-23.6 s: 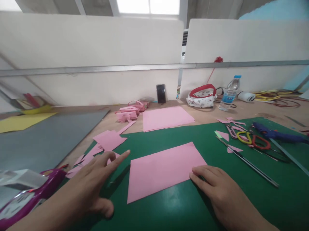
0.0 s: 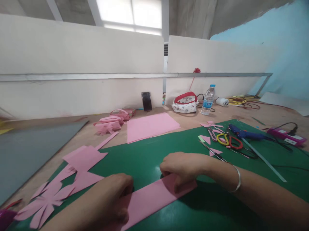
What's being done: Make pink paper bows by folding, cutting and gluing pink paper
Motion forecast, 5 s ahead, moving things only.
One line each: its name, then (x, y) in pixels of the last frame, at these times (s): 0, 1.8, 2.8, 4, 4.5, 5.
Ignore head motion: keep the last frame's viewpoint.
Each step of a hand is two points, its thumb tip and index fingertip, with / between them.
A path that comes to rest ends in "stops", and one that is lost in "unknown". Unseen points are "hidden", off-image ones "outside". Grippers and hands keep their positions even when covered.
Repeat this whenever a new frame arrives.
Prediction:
folded pink paper sheet: (151, 199) (150, 156) (139, 130) (136, 171) (133, 156) (147, 171)
right hand: (176, 190)/(169, 179) (178, 144)/(176, 148) (170, 146)/(164, 154) (157, 198)/(154, 203) (154, 194)/(151, 186) (154, 169)/(151, 166)

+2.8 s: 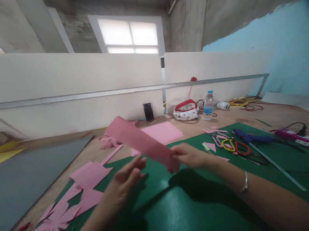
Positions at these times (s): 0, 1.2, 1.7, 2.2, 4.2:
folded pink paper sheet: (142, 142) (141, 186) (138, 169) (152, 185) (157, 185)
left hand: (136, 161)/(141, 155) (111, 155)/(122, 149) (145, 164)/(146, 162) (142, 182)/(137, 180) unknown
right hand: (174, 156)/(169, 165) (165, 215)/(162, 221) (161, 210)/(158, 202) (159, 182)/(156, 179) (167, 179)/(155, 171)

